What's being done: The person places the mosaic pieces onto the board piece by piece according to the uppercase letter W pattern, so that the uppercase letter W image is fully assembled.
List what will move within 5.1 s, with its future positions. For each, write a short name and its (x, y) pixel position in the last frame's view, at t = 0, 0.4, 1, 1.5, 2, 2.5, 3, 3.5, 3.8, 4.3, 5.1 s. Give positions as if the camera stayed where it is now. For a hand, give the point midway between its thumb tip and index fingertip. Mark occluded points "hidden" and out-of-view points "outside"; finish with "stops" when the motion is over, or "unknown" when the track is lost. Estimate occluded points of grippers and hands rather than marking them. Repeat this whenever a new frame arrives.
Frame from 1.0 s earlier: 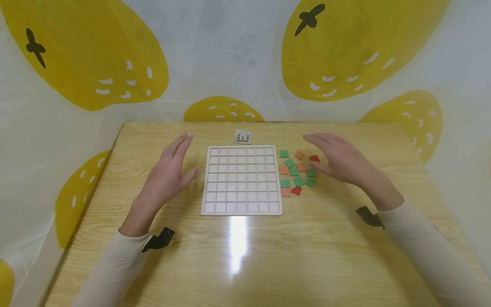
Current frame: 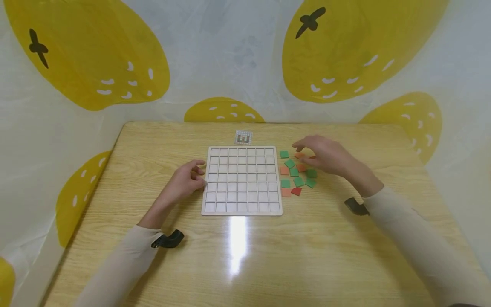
green square tile: (290, 164) (290, 164) (289, 165) (289, 164) (291, 164) (291, 163) (290, 161) (284, 159) (279, 158) (272, 159) (265, 164)
right hand: (302, 154) (300, 162) (296, 165) (297, 164) (297, 166) (298, 165) (297, 163) (290, 162) (285, 161) (278, 160) (270, 166)

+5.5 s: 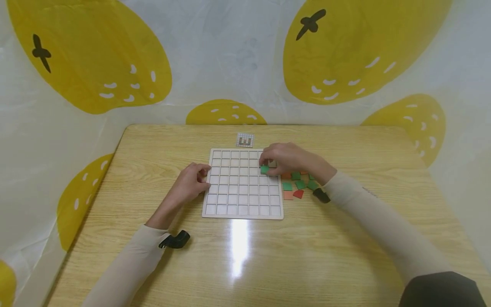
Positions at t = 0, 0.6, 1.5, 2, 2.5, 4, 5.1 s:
right hand: (270, 170) (267, 173) (281, 165) (291, 164) (300, 162) (309, 159) (306, 159)

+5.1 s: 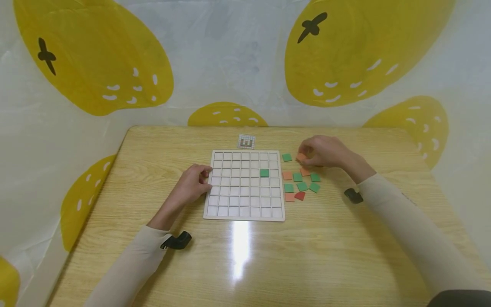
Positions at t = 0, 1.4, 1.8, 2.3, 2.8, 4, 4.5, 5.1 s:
orange square tile: (301, 158) (281, 170) (273, 176) (267, 180) stops
right hand: (307, 160) (286, 173) (279, 178) (272, 181) (272, 180) (271, 182) (271, 183) (279, 181)

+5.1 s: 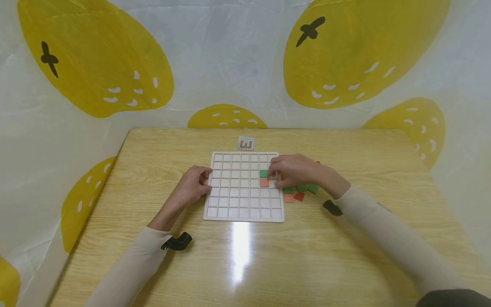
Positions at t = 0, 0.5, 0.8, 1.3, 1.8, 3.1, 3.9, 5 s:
green square tile: (288, 190) (288, 190) (288, 190) (288, 190) (288, 190) (290, 188) (285, 184) (273, 186)
right hand: (278, 183) (287, 184) (290, 187) (294, 190) (296, 192) (298, 190) (291, 188) (280, 189)

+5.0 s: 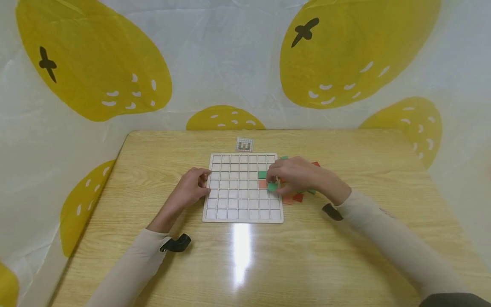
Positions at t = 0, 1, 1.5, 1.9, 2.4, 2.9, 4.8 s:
green square tile: (272, 187) (264, 191) stops
right hand: (278, 189) (270, 192) (269, 193) (269, 194) (270, 195) (276, 194) (304, 199)

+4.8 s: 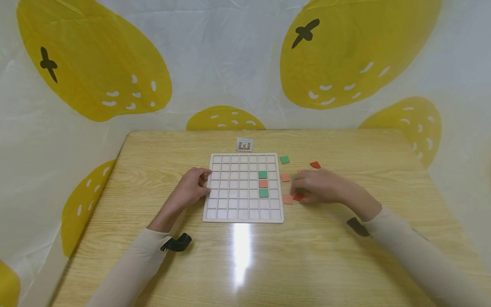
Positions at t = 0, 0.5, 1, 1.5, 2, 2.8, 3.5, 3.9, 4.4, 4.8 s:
red quarter-circle tile: (298, 197) (297, 196) (296, 195) (295, 194) (294, 195) (294, 194) (288, 191) (283, 191) (275, 192) (271, 193)
right hand: (304, 199) (303, 199) (302, 198) (305, 197) (302, 198) (301, 196) (295, 194) (289, 195) (281, 195) (277, 196)

